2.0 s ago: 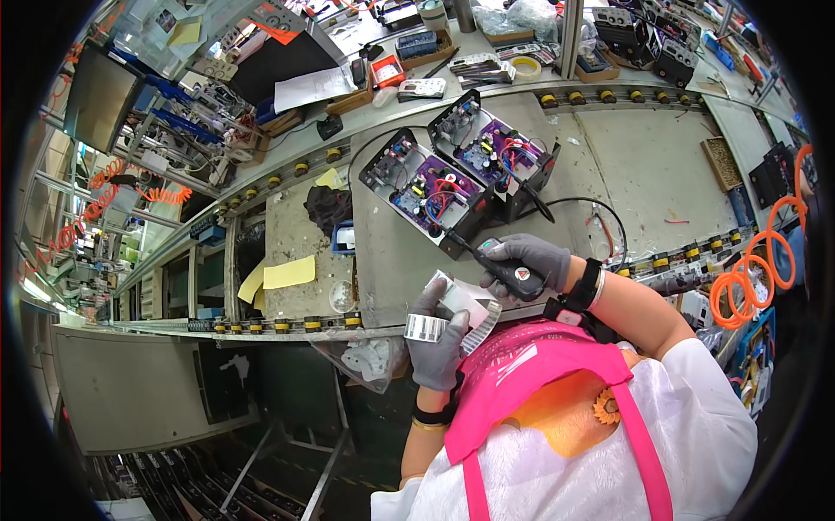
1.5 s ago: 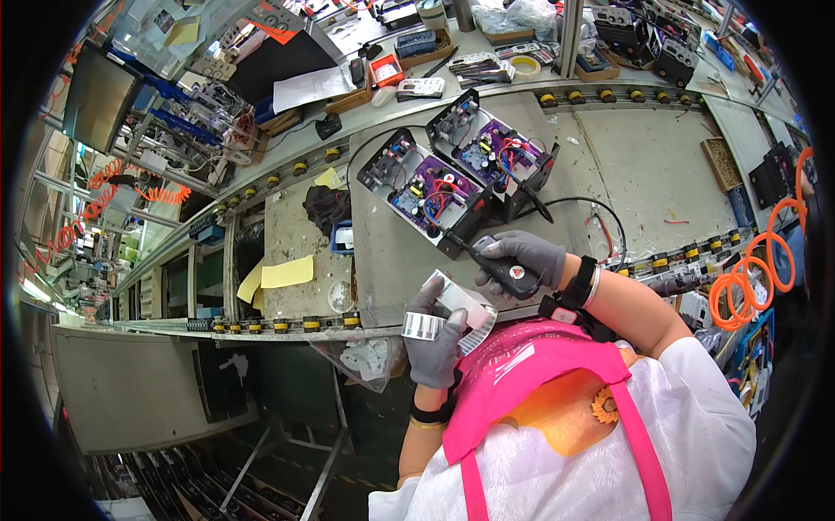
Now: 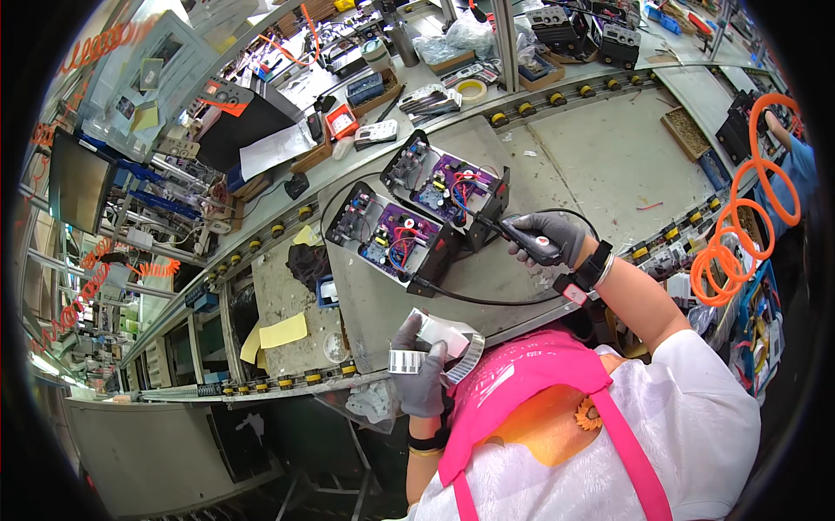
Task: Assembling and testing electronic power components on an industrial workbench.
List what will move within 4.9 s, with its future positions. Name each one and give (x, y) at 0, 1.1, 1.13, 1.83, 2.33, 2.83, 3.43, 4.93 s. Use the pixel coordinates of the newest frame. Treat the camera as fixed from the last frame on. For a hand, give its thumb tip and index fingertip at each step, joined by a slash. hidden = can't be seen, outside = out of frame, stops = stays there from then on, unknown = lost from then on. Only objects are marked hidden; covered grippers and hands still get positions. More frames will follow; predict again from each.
black handheld barcode scanner: (534, 244) (505, 192) (500, 197) (423, 259) (402, 325) (407, 292) (424, 283) (409, 322)
strip of white barcode labels: (442, 341) (403, 357) (403, 357) (362, 373) (369, 370) (367, 368) (374, 366) (417, 378)
left hand: (441, 347)/(416, 318) (406, 358)/(380, 333) (404, 358)/(379, 334) (363, 376)/(337, 355) (368, 373)/(343, 352) (367, 369)/(342, 349) (374, 366)/(350, 341) (424, 361)/(399, 328)
right hand: (516, 219)/(510, 232) (518, 178)/(493, 170) (514, 187)/(487, 176) (425, 285)/(403, 234) (418, 351)/(391, 311) (426, 336)/(399, 284) (435, 320)/(413, 273) (402, 373)/(379, 302)

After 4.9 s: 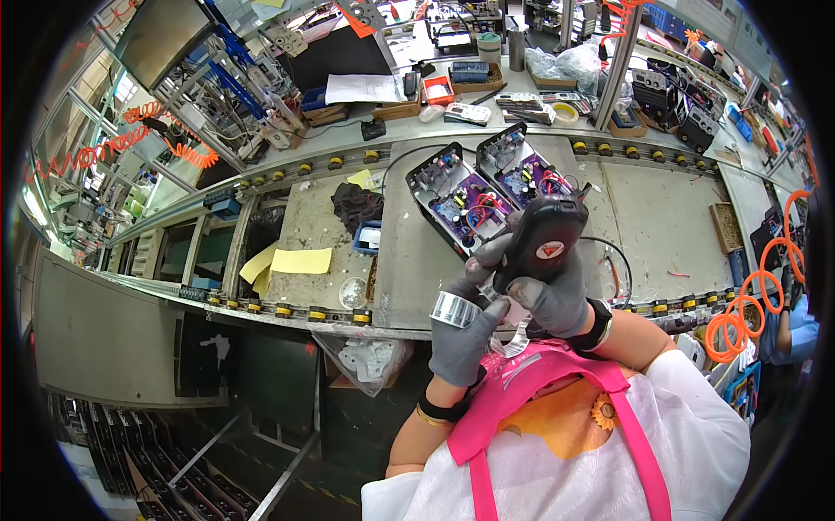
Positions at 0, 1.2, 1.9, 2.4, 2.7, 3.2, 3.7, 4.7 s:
black handheld barcode scanner: (541, 242) (581, 223) (572, 223) (560, 213) (558, 214) (563, 215) (579, 216) (566, 255)
strip of white barcode labels: (502, 313) (510, 296) (501, 296) (490, 288) (492, 289) (496, 296) (496, 292) (517, 322)
left hand: (502, 303)/(485, 267) (501, 294)/(494, 264) (494, 297)/(479, 261) (488, 293)/(473, 255) (488, 297)/(474, 260) (492, 300)/(475, 263) (494, 303)/(480, 263) (517, 306)/(501, 271)
right hand: (515, 290)/(515, 218) (554, 263)/(551, 207) (547, 250)/(554, 211) (537, 243)/(540, 203) (538, 241)/(539, 204) (543, 246)/(540, 208) (541, 255)/(549, 199) (530, 304)/(531, 231)

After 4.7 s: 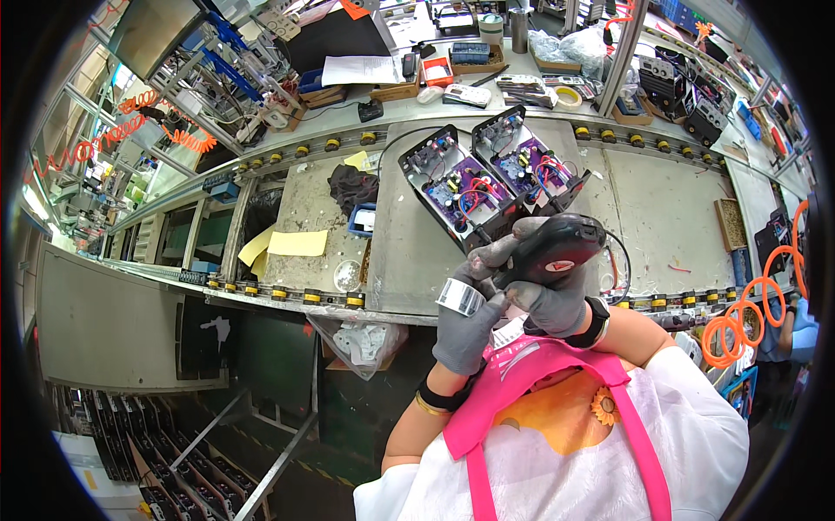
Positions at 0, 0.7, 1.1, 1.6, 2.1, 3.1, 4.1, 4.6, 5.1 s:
black handheld barcode scanner: (553, 250) (552, 249) (583, 216) (588, 218) (591, 215) (591, 211) (561, 242) (565, 231) (571, 225)
strip of white barcode labels: (502, 317) (510, 317) (504, 290) (504, 286) (502, 284) (504, 281) (520, 307) (523, 302) (525, 293)
left hand: (505, 298)/(490, 261) (515, 299)/(499, 257) (492, 289)/(483, 253) (495, 294)/(482, 250) (490, 294)/(477, 248) (496, 289)/(481, 246) (515, 293)/(500, 253) (523, 292)/(510, 255) (520, 291)/(508, 252)
right hand: (513, 300)/(517, 223) (513, 289)/(521, 215) (543, 256)/(560, 187) (551, 257)/(566, 192) (561, 253)/(569, 191) (556, 247)/(566, 188) (523, 283)/(529, 216) (529, 272)/(536, 204) (533, 267)/(536, 200)

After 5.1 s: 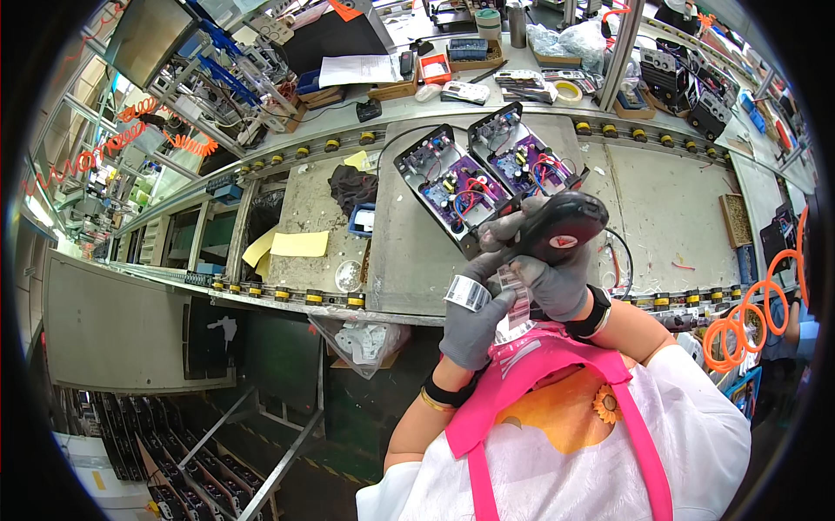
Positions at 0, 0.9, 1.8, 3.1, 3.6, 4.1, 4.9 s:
black handheld barcode scanner: (558, 231) (549, 240) (544, 237) (541, 228) (519, 177) (465, 220) (411, 272)
strip of white barcode labels: (514, 298) (514, 312) (513, 309) (516, 302) (482, 270) (465, 268) (434, 311)
left hand: (511, 295)/(500, 254) (512, 293)/(498, 256) (508, 291)/(491, 255) (511, 292)/(496, 257) (479, 286)/(459, 246) (469, 275)/(439, 245) (416, 286)/(409, 280)
right hand: (519, 274)/(522, 204) (513, 279)/(518, 210) (509, 283)/(512, 213) (508, 270)/(509, 206) (515, 210)/(515, 165) (469, 263)/(468, 249) (428, 307)/(425, 297)

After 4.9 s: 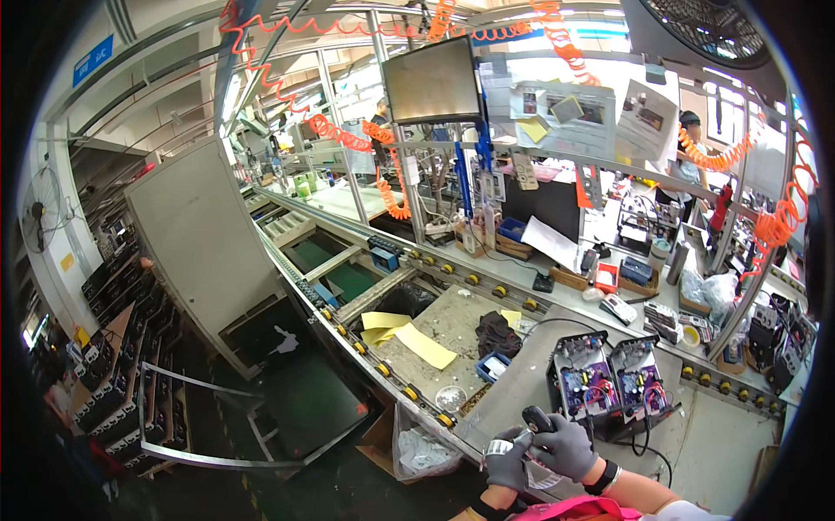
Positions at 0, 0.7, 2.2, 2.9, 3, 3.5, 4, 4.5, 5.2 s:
black handheld barcode scanner: (539, 422) (533, 411) (518, 408) (520, 410) (520, 410) (522, 415) (518, 388) (524, 402) (538, 352)
strip of white barcode labels: (530, 458) (518, 443) (502, 437) (502, 439) (502, 439) (495, 445) (482, 442) (483, 461) (497, 456)
left hand: (528, 435)/(520, 428) (527, 450)/(516, 419) (510, 454)/(505, 421) (510, 454)/(507, 423) (511, 454)/(509, 424) (498, 460)/(492, 425) (485, 452)/(478, 420) (488, 475)/(472, 438) (503, 474)/(483, 433)
right hand: (533, 452)/(535, 444) (524, 431)/(526, 431) (510, 426)/(510, 425) (512, 429)/(513, 427) (512, 429)/(512, 428) (523, 437)/(515, 430) (524, 410)/(514, 387) (530, 427)/(517, 395) (551, 386)/(537, 326)

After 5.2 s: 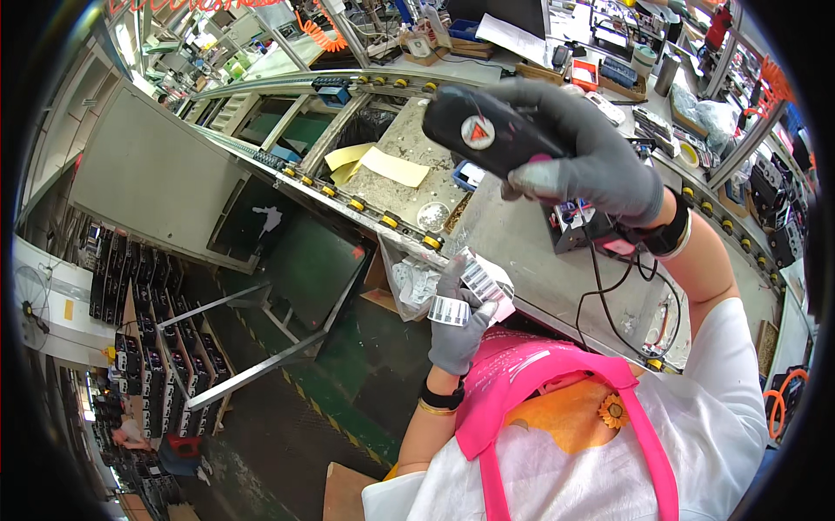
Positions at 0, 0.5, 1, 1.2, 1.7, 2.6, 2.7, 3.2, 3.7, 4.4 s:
black handheld barcode scanner: (493, 135) (382, 4) (496, 57) (512, 61) (514, 69) stops
strip of white barcode labels: (484, 284) (421, 277) (425, 287) (433, 284) (448, 284) (454, 275) (452, 279) (492, 276) (592, 320) (552, 292)
left hand: (495, 307)/(461, 257) (429, 288)/(402, 252) (426, 277)/(412, 253) (428, 256)/(417, 235) (452, 250)/(445, 233) (458, 231)/(460, 217) (458, 234)/(461, 220) (508, 305)/(524, 296) (588, 359)/(593, 354) (541, 291)/(547, 286)
right hand: (521, 183)/(485, 101) (406, 18)/outside (499, 62)/(497, 51) (516, 64)/(512, 54) (521, 69)/(513, 55) (522, 58)/(523, 42) (521, 49)/(520, 38) (540, 292)/(534, 251) (602, 330)/(610, 293) (593, 319)/(595, 293)

